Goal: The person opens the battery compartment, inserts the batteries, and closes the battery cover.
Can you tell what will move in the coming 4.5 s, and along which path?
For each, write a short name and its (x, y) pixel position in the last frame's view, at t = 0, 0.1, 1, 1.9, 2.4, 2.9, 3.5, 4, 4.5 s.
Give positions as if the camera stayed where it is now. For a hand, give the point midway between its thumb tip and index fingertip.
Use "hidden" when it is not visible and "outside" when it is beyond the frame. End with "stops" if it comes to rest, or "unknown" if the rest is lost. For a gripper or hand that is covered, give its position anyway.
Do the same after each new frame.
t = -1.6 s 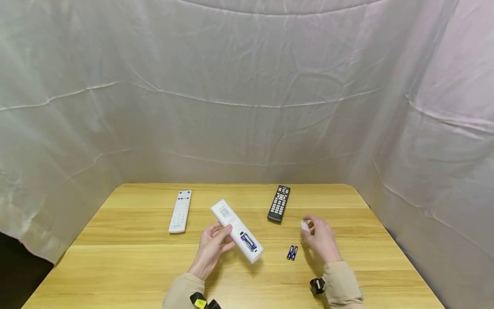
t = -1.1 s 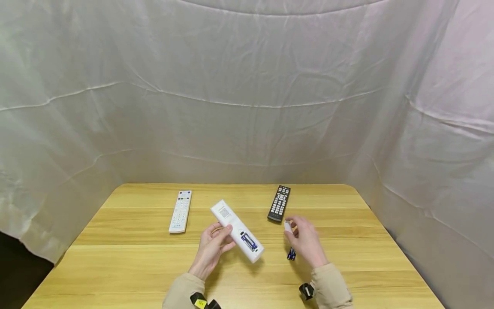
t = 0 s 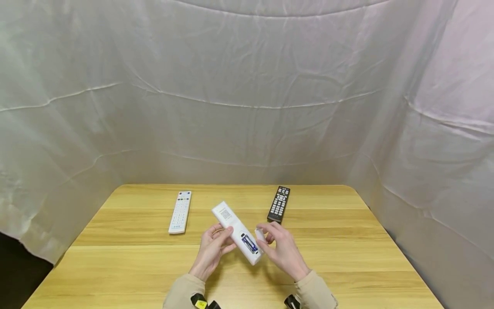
white battery cover: (259, 235) (258, 236) (252, 242) (251, 242) (249, 240) (247, 242) (248, 244) stops
right hand: (259, 236) (258, 236) (251, 242) (249, 241) stops

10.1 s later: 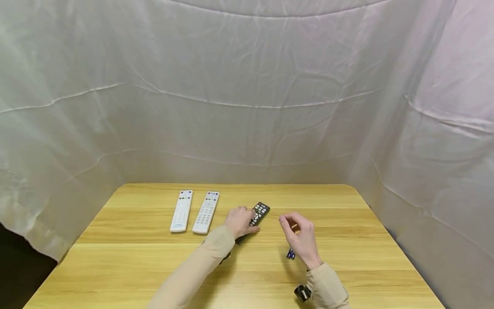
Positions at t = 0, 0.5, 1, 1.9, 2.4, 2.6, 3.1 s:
black remote control: (252, 221) (249, 224) (246, 225) (244, 232) (243, 233) (242, 232) (239, 230)
left hand: (258, 223) (255, 219) (250, 220) (242, 220) (239, 223) stops

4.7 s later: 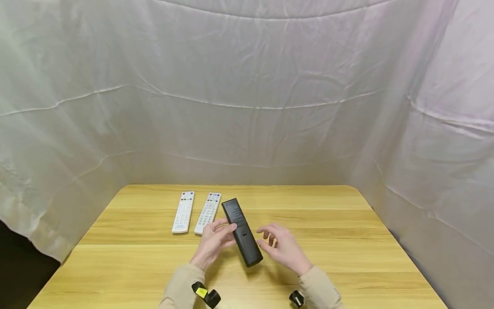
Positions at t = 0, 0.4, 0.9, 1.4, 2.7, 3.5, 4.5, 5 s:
black battery cover: (249, 246) (248, 245) (249, 244) (249, 244) (250, 244) (252, 243) (262, 238) (278, 234)
right hand: (259, 237) (247, 239) (246, 241) (247, 241) (249, 243) (250, 243) (261, 239) (276, 234)

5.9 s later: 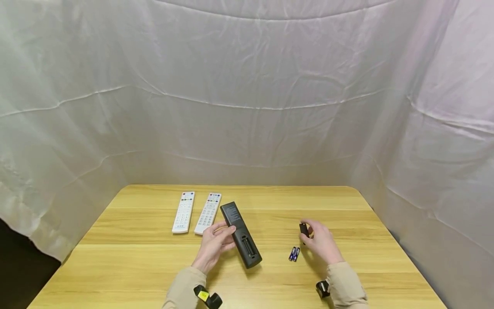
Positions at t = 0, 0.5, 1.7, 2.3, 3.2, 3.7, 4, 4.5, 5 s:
blue battery: (296, 254) (296, 254) (296, 254) (296, 254) (296, 252) (296, 252) (297, 250) (297, 247) (293, 237)
right hand: (302, 228) (308, 231) (297, 241) (295, 253) (296, 256) (296, 256) (298, 255) (299, 251) (293, 236)

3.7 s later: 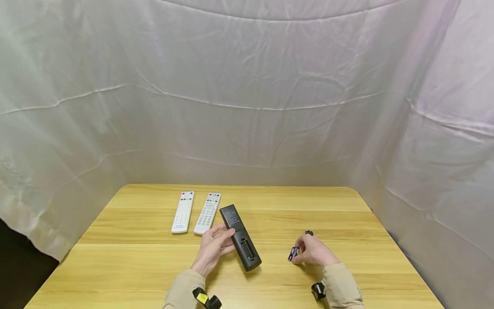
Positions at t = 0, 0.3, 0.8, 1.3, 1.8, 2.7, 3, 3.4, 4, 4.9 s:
blue battery: (296, 252) (297, 251) (297, 248) (293, 237) (283, 235) (258, 244) (255, 247) stops
right hand: (296, 256) (297, 256) (298, 251) (293, 236) (288, 236) (263, 247) (259, 250) (257, 251) (257, 257) (259, 257)

